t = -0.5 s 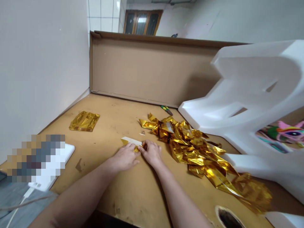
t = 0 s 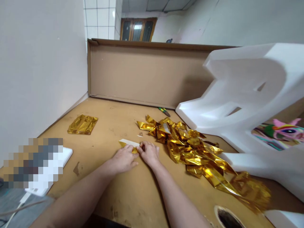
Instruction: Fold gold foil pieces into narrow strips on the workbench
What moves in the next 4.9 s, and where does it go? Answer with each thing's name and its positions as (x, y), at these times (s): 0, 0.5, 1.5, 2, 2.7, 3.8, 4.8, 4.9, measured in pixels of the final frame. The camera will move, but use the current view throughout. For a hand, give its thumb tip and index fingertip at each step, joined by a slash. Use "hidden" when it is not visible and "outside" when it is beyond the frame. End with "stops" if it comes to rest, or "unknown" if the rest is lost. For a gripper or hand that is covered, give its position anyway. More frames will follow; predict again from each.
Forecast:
left hand: (137, 163)/(137, 156) (128, 149)/(132, 147) (123, 145)/(126, 137) (122, 145)/(125, 141) (122, 143)/(125, 144) (123, 146)/(123, 148) (130, 152)/(129, 150) (129, 152)/(126, 150)
right hand: (138, 146)/(139, 148) (138, 145)/(139, 147) (137, 145)/(138, 147) (137, 145)/(137, 144) (139, 145)/(137, 147) (146, 150)/(139, 150) (133, 149)/(131, 149) (134, 150)/(132, 149)

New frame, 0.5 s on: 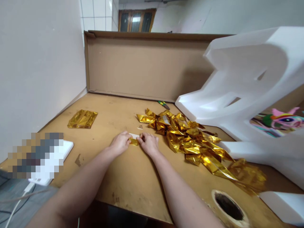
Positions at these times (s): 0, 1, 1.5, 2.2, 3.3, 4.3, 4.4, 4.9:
left hand: (128, 141)/(133, 139) (124, 137)/(127, 130) (123, 138)/(126, 134) (123, 136)/(126, 136) (124, 138)/(124, 141) (131, 144)/(129, 142) (130, 144)/(127, 143) (126, 143)/(123, 142)
right hand: (138, 137)/(139, 139) (138, 137)/(139, 139) (138, 137)/(137, 136) (139, 137)/(137, 139) (146, 142)/(140, 142) (133, 141)/(132, 141) (134, 142)/(132, 141) (141, 141)/(137, 142)

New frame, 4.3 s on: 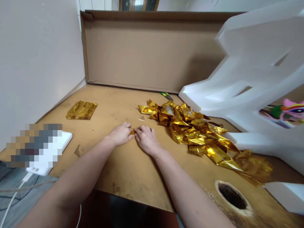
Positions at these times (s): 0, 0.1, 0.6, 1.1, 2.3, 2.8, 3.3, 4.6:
left hand: (133, 135)/(131, 134) (132, 135)/(129, 134) (128, 134)/(125, 133) (126, 133)/(124, 133) (122, 128)/(123, 128) (130, 134)/(131, 136) (130, 134)/(131, 135) (124, 132)/(125, 135)
right hand: (135, 133)/(133, 132) (136, 133)/(134, 133) (143, 133)/(139, 133) (140, 136)/(141, 133) (143, 130)/(145, 134) (143, 131)/(144, 133) (134, 136)/(132, 136) (147, 136)/(144, 140)

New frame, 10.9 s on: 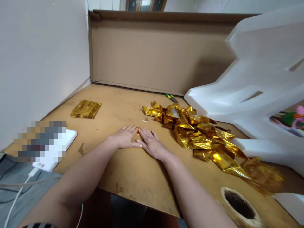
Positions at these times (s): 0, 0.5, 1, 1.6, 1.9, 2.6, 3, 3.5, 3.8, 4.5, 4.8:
left hand: (142, 146)/(138, 129) (142, 144)/(138, 128) (143, 141)/(139, 128) (143, 141)/(138, 128) (143, 140)/(138, 128) (143, 140)/(139, 128) (144, 139)/(139, 128) (143, 141)/(138, 128) (141, 141)/(136, 127) stops

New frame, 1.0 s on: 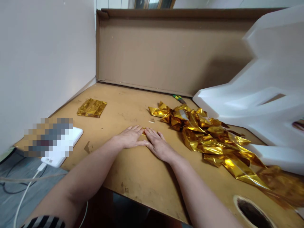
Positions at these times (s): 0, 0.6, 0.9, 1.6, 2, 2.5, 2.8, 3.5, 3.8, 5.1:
left hand: (149, 142)/(144, 129) (149, 142)/(144, 129) (149, 142)/(144, 129) (149, 141)/(145, 129) (150, 141)/(144, 129) (149, 142)/(144, 128) (147, 142)/(141, 128) (146, 141)/(143, 129) (145, 142)/(141, 129) (142, 137)/(144, 130)

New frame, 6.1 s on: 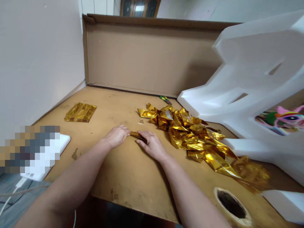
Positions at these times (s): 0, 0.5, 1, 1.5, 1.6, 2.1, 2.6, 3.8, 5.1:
left hand: (129, 134)/(129, 136) (126, 128)/(129, 129) (135, 143)/(136, 134) (133, 143)/(134, 134) (132, 142)/(133, 135) (126, 139)/(128, 136) (127, 136)/(127, 137) (130, 131)/(131, 133) (125, 128)/(125, 131)
right hand: (136, 139)/(133, 133) (142, 134)/(137, 134) (138, 135)/(134, 133) (137, 139)/(131, 136) (139, 139)/(132, 136) (145, 140)/(138, 134) (144, 136)/(139, 135) (139, 134)/(138, 129) (145, 130)/(147, 134)

